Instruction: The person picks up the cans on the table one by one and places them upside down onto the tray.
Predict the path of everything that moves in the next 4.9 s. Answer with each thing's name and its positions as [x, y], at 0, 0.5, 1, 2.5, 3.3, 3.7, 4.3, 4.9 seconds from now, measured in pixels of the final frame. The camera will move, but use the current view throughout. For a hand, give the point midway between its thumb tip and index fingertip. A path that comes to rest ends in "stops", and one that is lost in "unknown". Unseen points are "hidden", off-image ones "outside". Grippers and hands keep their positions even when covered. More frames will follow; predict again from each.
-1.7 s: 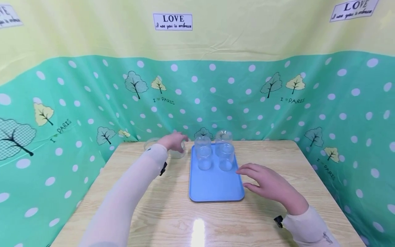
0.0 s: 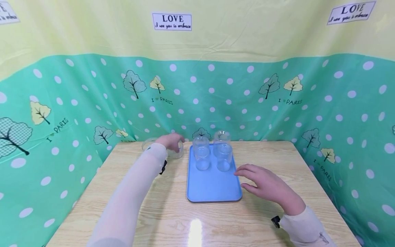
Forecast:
small clear plastic jar: [175, 150] [177, 151] [178, 149] [177, 156] [190, 167] [195, 175] [199, 181] [205, 184]
left hand: [179, 148] [181, 149] [180, 147] [173, 159] [182, 172] [186, 178] [190, 184] [195, 188]
right hand: [236, 182] [236, 182] [236, 183] [236, 178] [236, 174] [237, 171] [234, 171] [227, 175]

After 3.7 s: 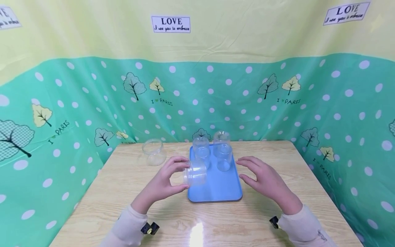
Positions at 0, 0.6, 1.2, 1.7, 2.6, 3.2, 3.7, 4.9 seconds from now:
small clear plastic jar: [195, 174] [199, 179] [205, 183] [207, 184] stops
left hand: [186, 178] [191, 184] [196, 187] stops
right hand: [237, 171] [233, 171] [227, 174] [221, 181] [216, 187] stops

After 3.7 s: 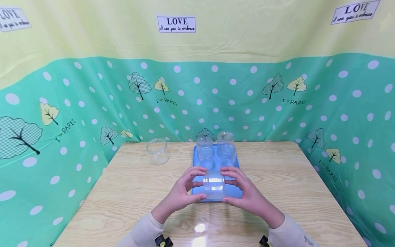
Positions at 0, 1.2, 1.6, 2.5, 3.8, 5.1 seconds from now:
small clear plastic jar: [214, 185] [214, 185] [215, 185] [223, 175] [226, 170] [229, 177]
left hand: [203, 186] [202, 185] [200, 181] [199, 179] stops
right hand: [220, 188] [220, 187] [221, 187] [227, 175] [224, 171] [226, 177]

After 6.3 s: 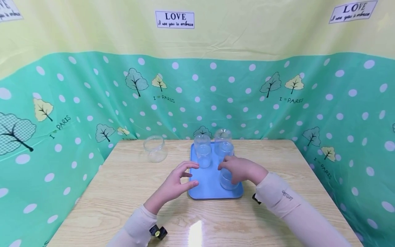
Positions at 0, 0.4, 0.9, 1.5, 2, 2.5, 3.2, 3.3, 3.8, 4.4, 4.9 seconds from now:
right hand: [225, 178] [224, 179] [223, 180] [223, 180] [223, 180] [221, 178] [218, 174] [218, 174] [218, 173] [221, 174] [222, 179]

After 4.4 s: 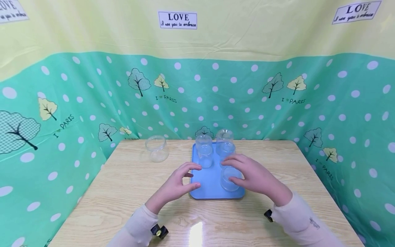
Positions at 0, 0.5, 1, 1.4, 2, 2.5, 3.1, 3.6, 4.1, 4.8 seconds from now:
right hand: [223, 174] [224, 179] [225, 182] [224, 183] [225, 184] [225, 185] [225, 185] [227, 184] stops

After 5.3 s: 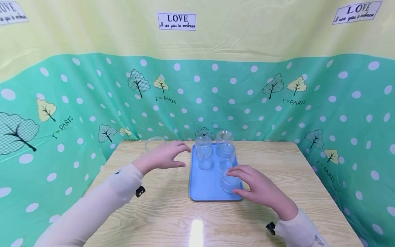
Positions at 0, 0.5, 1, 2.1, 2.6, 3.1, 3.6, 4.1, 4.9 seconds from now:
wide clear plastic jar: [156, 145] [156, 145] [156, 145] [156, 145] [158, 150] [159, 150] [160, 150] [166, 148] [164, 143]
left hand: [185, 160] [178, 145] [169, 138] unknown

